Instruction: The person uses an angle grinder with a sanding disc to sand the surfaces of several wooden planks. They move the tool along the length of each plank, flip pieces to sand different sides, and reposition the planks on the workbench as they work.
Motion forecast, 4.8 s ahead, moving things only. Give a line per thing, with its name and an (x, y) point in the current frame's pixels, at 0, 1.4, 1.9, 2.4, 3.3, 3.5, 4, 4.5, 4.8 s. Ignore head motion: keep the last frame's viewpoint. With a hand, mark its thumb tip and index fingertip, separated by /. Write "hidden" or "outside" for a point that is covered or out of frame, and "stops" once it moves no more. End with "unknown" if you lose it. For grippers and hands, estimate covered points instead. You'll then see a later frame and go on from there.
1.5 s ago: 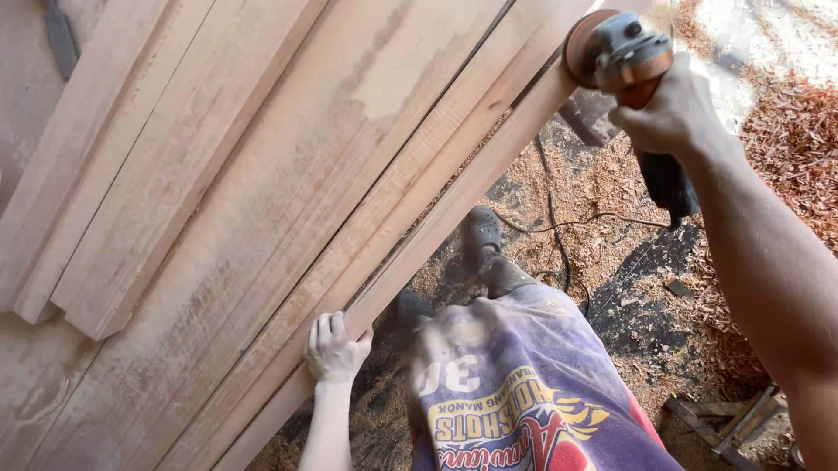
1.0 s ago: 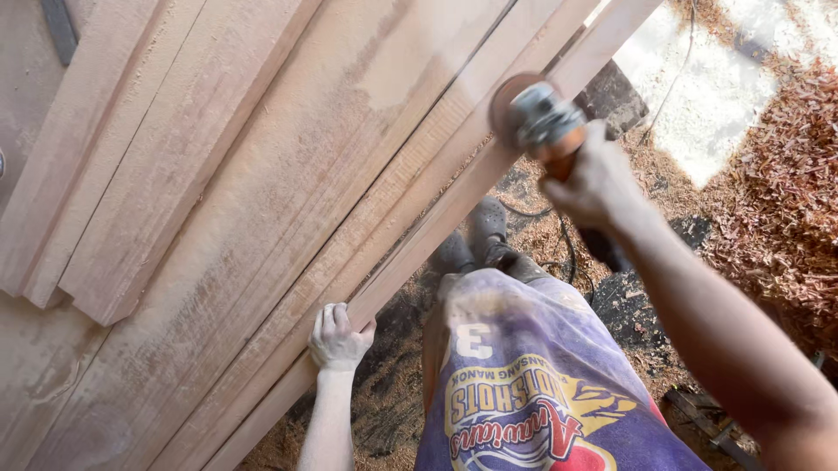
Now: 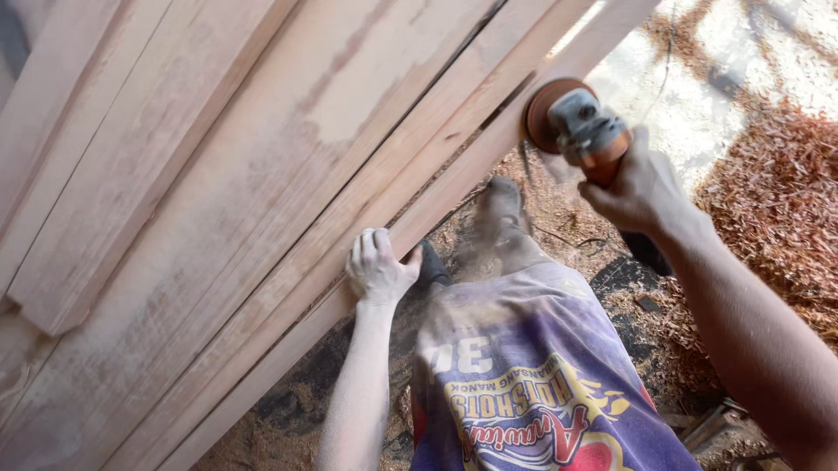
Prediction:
orange angle grinder with sanding disc: (602, 157) (617, 108) outside outside outside outside (683, 48) outside (806, 76)
long pinkish rebated plank with mitred ends: (386, 254) (379, 253) (403, 234) (392, 244) (392, 244) (388, 246) (386, 251) (390, 261) (375, 258)
left hand: (415, 249)/(380, 235) (425, 233)/(395, 216) (483, 174)/(461, 157) (474, 183)/(452, 167) (473, 180)/(452, 169) (469, 183)/(449, 171) (473, 186)/(450, 172) (485, 188)/(454, 163) (436, 253)/(379, 250)
right hand: (590, 189)/(622, 146) (617, 141)/(625, 97) outside outside outside outside (710, 79)/(708, 48) outside (789, 40)/(792, 31)

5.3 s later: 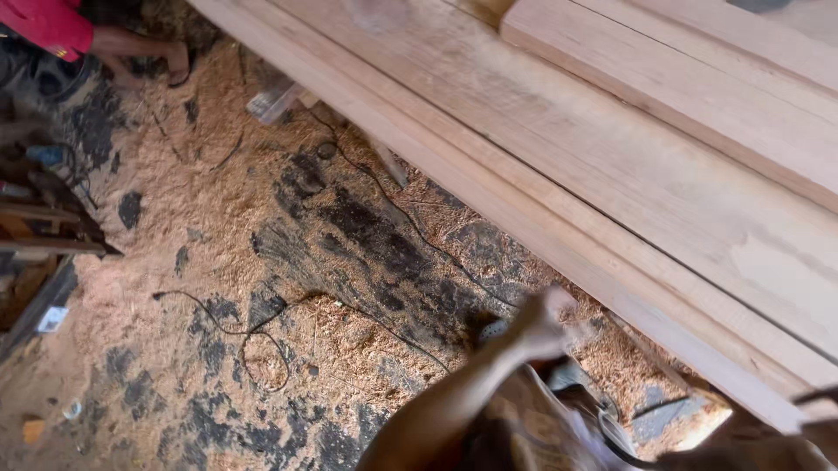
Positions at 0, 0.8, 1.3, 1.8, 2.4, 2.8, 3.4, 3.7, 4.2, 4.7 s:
orange angle grinder with sanding disc: (799, 447) (628, 260) (452, 196) (355, 162) (334, 170) (335, 161) (352, 134) (370, 124) (398, 137) (432, 151)
long pinkish rebated plank with mitred ends: (537, 243) (537, 243) (490, 222) (496, 228) (510, 213) (530, 219) (577, 121) (659, 79) (631, 221) (559, 82)
left hand: (592, 334)/(576, 306) (600, 322)/(580, 280) (471, 232)/(466, 222) (380, 185)/(375, 180) (365, 181)/(358, 182) (366, 174)/(363, 179) (380, 172)/(384, 166) (390, 151)/(391, 158) (411, 169)/(408, 165) (438, 184)/(436, 179)
right hand: (774, 422)/(764, 414) (631, 259)/(617, 248) (506, 262)/(539, 227) (533, 266)/(550, 248) (576, 251)/(574, 228) (588, 250)/(595, 230) (612, 167)/(616, 160) outside (682, 251)/(717, 215) (626, 211)/(665, 202)

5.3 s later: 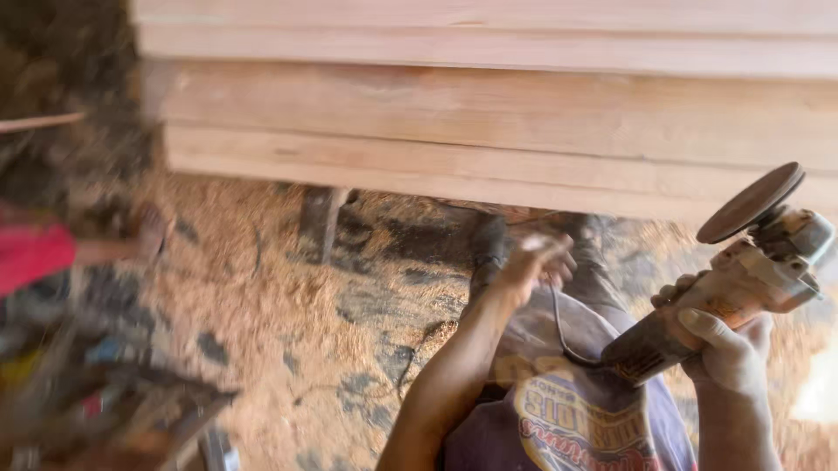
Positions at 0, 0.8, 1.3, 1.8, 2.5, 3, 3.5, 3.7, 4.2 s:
orange angle grinder with sanding disc: (727, 296) outside outside (798, 462) (586, 303) (423, 253) (309, 231) (278, 239) (231, 222)
long pale rebated plank with dark knot: (557, 181) (636, 185) (639, 218) (620, 221) (586, 186) stops
left hand: (565, 242)/(567, 250) (563, 185)/(551, 185) (526, 231)/(528, 222) (541, 214)/(572, 196) (546, 387)/(555, 332) (422, 341)/(428, 294) (333, 295)/(333, 264) (286, 296)/(298, 269) (256, 278)/(247, 239)
right hand: (689, 323)/(691, 297) outside outside outside/(780, 441) (574, 327)/(572, 290) (409, 261)/(408, 243) (288, 208)/(289, 210) (262, 222)/(275, 219) (202, 227)/(235, 231)

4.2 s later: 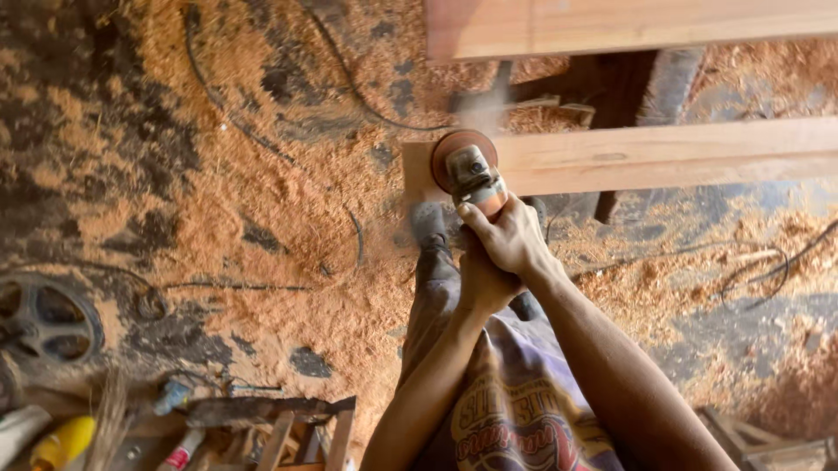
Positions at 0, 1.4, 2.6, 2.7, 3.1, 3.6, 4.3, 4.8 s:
orange angle grinder with sanding disc: (484, 199) (616, 206) (480, 209) (536, 212) (698, 213) outside (716, 181) outside
left hand: (542, 265)/(502, 217) (632, 286)/(591, 229) (528, 283)/(490, 229) (566, 292)/(532, 232) (715, 299)/(673, 231) outside/(820, 225) (706, 254)/(705, 208) outside/(831, 225)
right hand: (466, 210)/(483, 211) (604, 208)/(598, 214) (463, 222)/(482, 210) (519, 217)/(524, 217) (688, 208)/(675, 227) outside/(834, 216) (740, 178)/(735, 171) outside

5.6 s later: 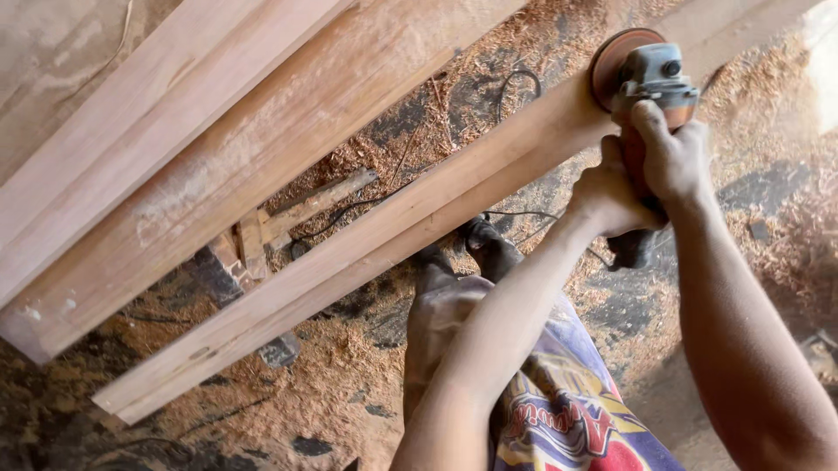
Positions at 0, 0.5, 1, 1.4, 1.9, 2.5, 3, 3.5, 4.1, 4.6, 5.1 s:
orange angle grinder with sanding disc: (649, 120) (460, 219) (409, 268) (567, 200) (731, 98) (684, 76) (438, 228) (625, 128) outside outside (781, 38)
left hand: (667, 222)/(632, 152) (512, 293)/(475, 235) (480, 306)/(448, 268) (621, 278)/(560, 217) (807, 181)/(714, 124) (711, 177)/(660, 115) (525, 253)/(483, 222) (700, 202)/(647, 141) outside outside (821, 138)/(769, 66)
right hand: (641, 109)/(625, 117) (434, 236)/(448, 220) (388, 296)/(408, 274) (547, 215)/(555, 214) (717, 105)/(715, 108) (671, 81)/(658, 91) (424, 255)/(433, 230) (611, 139)/(615, 128) outside outside (795, 29)/(784, 11)

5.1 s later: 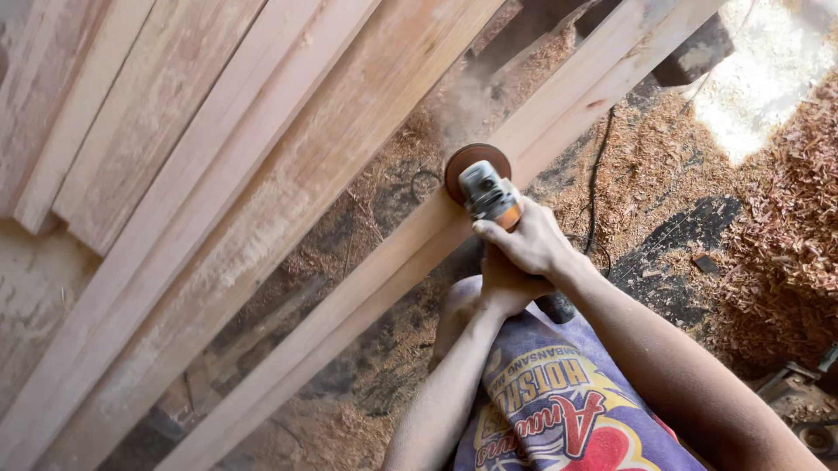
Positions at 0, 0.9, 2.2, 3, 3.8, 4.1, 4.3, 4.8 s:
orange angle grinder with sanding disc: (500, 215) (655, 101) (542, 171) outside (680, 31) (690, 65) outside outside
left hand: (563, 277)/(519, 220) (742, 163)/(679, 117) (622, 196)/(587, 174) outside (744, 95)/(706, 72) (760, 131)/(731, 101) outside outside
right hand: (479, 229)/(488, 202) (645, 113)/(651, 95) (548, 187)/(569, 153) outside (714, 15)/(718, 9) (743, 40)/(744, 31) outside outside

